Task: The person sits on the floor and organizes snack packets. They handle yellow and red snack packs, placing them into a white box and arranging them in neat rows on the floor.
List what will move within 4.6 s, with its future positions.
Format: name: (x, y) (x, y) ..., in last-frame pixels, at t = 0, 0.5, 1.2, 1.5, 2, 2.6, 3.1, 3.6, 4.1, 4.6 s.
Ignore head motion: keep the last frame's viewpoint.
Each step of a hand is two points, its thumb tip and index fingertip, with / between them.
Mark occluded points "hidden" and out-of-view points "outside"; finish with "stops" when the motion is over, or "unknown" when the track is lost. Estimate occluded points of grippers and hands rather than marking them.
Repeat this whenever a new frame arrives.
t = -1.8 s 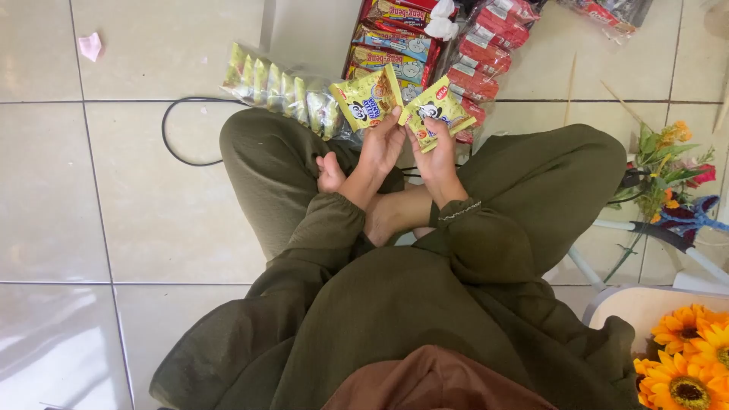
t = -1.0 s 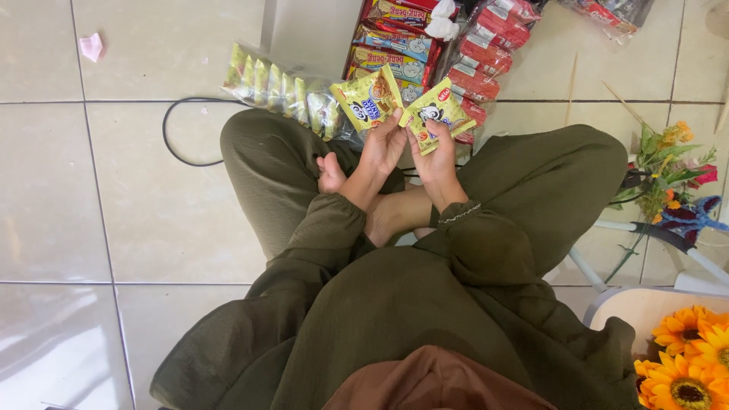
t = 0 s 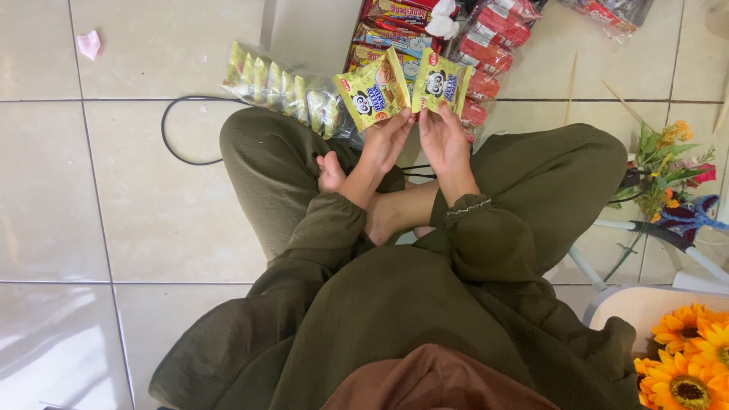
yellow Hello Panda snack packet: (374, 90) (376, 93) (372, 95) (371, 98) (368, 98) (360, 98) (382, 90) (396, 87) (392, 97) (422, 111)
yellow Hello Panda snack packet: (442, 84) (446, 88) (450, 90) (451, 91) (452, 91) (459, 91) (456, 88) (471, 85) (427, 91) (436, 125)
left hand: (408, 108)/(402, 100) (409, 111)/(403, 103) (408, 113)/(403, 107) (407, 108)/(401, 104) (404, 105)/(398, 101) (400, 108)/(402, 100) (413, 114)/(409, 108) (416, 116)/(413, 110) (426, 128)/(408, 107) (429, 135)/(417, 97)
right hand: (445, 104)/(441, 97) (437, 108)/(439, 112) (435, 106)/(437, 113) (435, 106)/(438, 111) (439, 106)/(437, 108) (449, 104)/(446, 100) (444, 105)/(440, 111) (479, 94)/(462, 84) (426, 102)/(470, 81) (430, 150)/(452, 100)

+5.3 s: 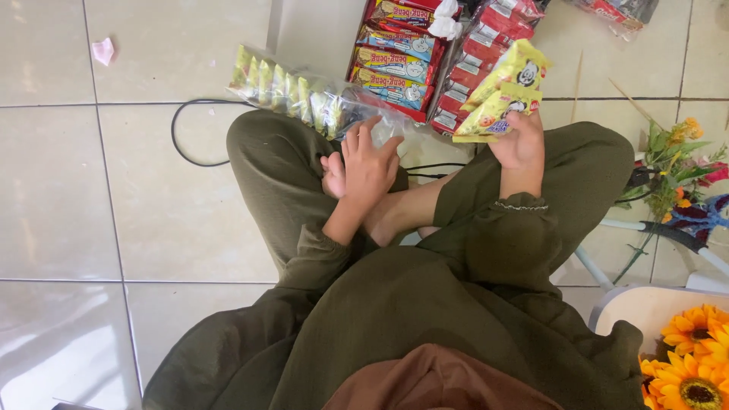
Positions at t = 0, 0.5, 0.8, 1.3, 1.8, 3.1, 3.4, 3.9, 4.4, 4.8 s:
yellow Hello Panda snack packet: (513, 71) (413, 157) (391, 188) (383, 148) (355, 112) hidden hidden hidden hidden hidden
yellow Hello Panda snack packet: (499, 114) (442, 170) (422, 186) (412, 147) (392, 137) hidden hidden hidden hidden hidden
left hand: (390, 145)/(400, 143) (371, 136)/(379, 141) (369, 145)/(385, 111) (348, 154)/(381, 115) (371, 163)/(399, 124) (391, 171)/(416, 138) (394, 168)/(419, 139) (386, 153)/(396, 124) (355, 130)/(365, 116) (357, 128)/(364, 118)
right hand: (506, 113)/(515, 72) (442, 166)/(409, 117) (418, 183)/(382, 160) (411, 145)/(405, 108) (401, 134)/(402, 117) (410, 190)/(411, 177) (378, 170)/(379, 161) (360, 151)/(363, 148) (367, 144)/(362, 145) (375, 154)/(391, 103)

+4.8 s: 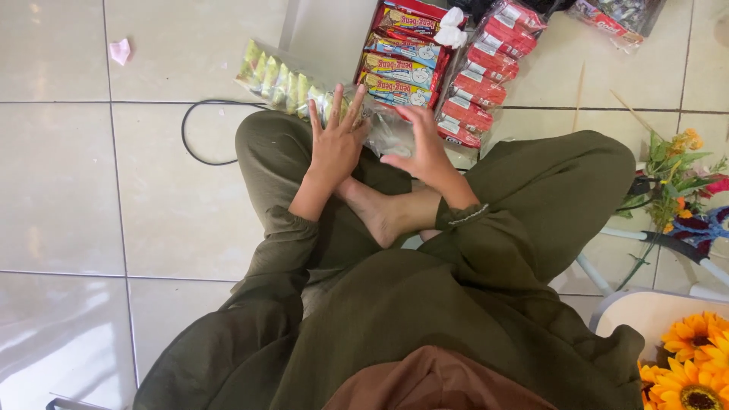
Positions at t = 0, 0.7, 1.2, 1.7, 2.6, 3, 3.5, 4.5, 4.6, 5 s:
left hand: (363, 131)/(370, 122) (369, 135)/(369, 138) (378, 137)/(379, 140) (380, 128)/(379, 133) (381, 132)/(381, 128) (372, 123)/(376, 121) (378, 130)/(384, 122) (385, 130)/(386, 123) (384, 128)/(385, 116) (380, 126)/(383, 125)
right hand: (380, 157)/(397, 108) (388, 142)/(386, 140) (390, 139)/(390, 138) (383, 142)/(386, 123) (395, 127)/(395, 119) (393, 143)/(390, 114) (390, 129)/(389, 125) (398, 125)/(398, 126) (398, 124)/(399, 125) (399, 124)/(401, 109)

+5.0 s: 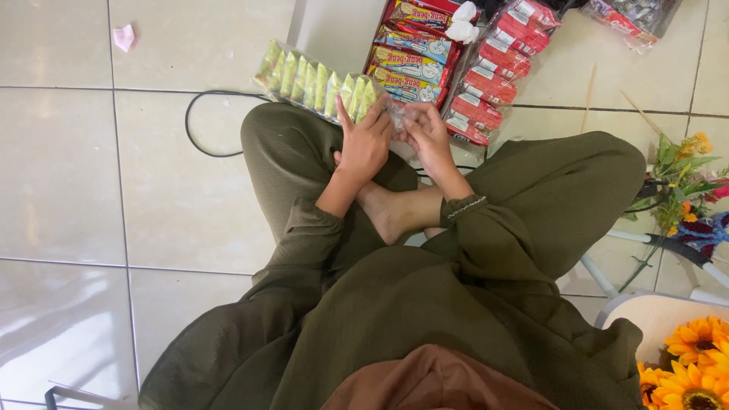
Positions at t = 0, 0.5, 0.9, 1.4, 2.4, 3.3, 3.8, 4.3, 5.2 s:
clear bag of yellow snack packets: (321, 87) (313, 83) (313, 83) (327, 96) (343, 126) (332, 125) (414, 81) outside outside
left hand: (387, 122)/(390, 121) (370, 106)/(366, 118) (371, 103)/(366, 119) (380, 126)/(373, 140) (359, 205)/(354, 160) (351, 202)/(358, 190) (420, 190)/(440, 175) (524, 9)/outside outside
right hand: (406, 120)/(408, 105) (377, 148)/(375, 117) (375, 155)/(380, 111) (387, 130)/(390, 102) (368, 208)/(361, 145) (360, 203)/(358, 177) (442, 177)/(447, 152) outside outside

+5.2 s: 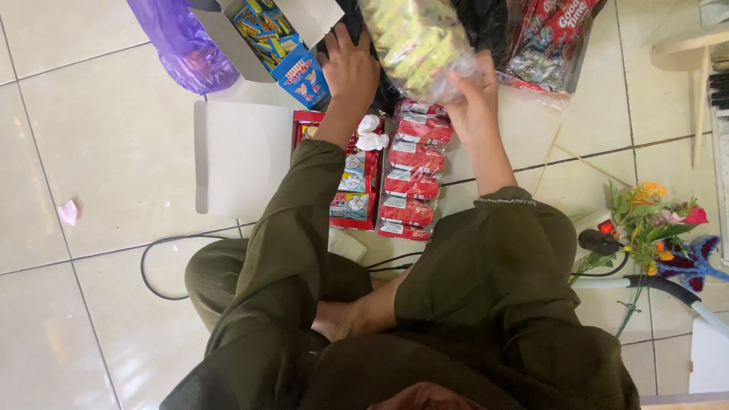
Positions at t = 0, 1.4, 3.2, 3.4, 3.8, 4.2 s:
clear bag of yellow snack packets: (417, 40) (376, 35) (383, 28) (383, 25) (369, 27) (374, 27)
left hand: (373, 63)/(363, 31) (342, 69)/(335, 31) unknown
right hand: (449, 77)/(468, 58) (387, 71)/(398, 38) (416, 81)/(400, 61) (409, 66)/(397, 53) (399, 67)/(388, 48) (401, 63)/(394, 40)

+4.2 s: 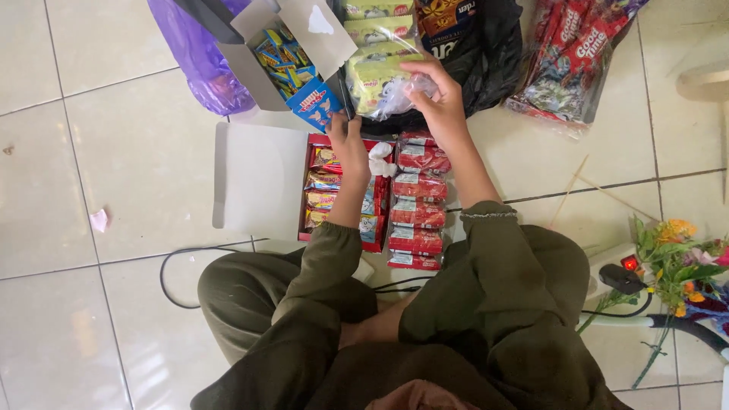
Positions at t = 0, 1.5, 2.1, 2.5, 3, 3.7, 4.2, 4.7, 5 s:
clear bag of yellow snack packets: (383, 55) (380, 76) stops
clear bag of red snack packets: (419, 200) (419, 200) (419, 200) (419, 200) (420, 199) (438, 178) (448, 158) (390, 196) (386, 195)
left hand: (357, 119)/(352, 123) (361, 180)/(367, 149) (336, 229)/(336, 214) (342, 231)/(342, 218) (346, 231)/(348, 218) (354, 236)/(360, 232) (343, 238)/(353, 225) (329, 250)/(367, 234) (323, 253)/(356, 225)
right hand: (406, 90)/(399, 69) (425, 134)/(422, 70) (389, 238)/(409, 180) (391, 234)/(406, 178) (432, 202)/(427, 181) (469, 176)/(453, 170) (495, 181)/(496, 169) (427, 207)/(425, 200) (428, 208)/(425, 200)

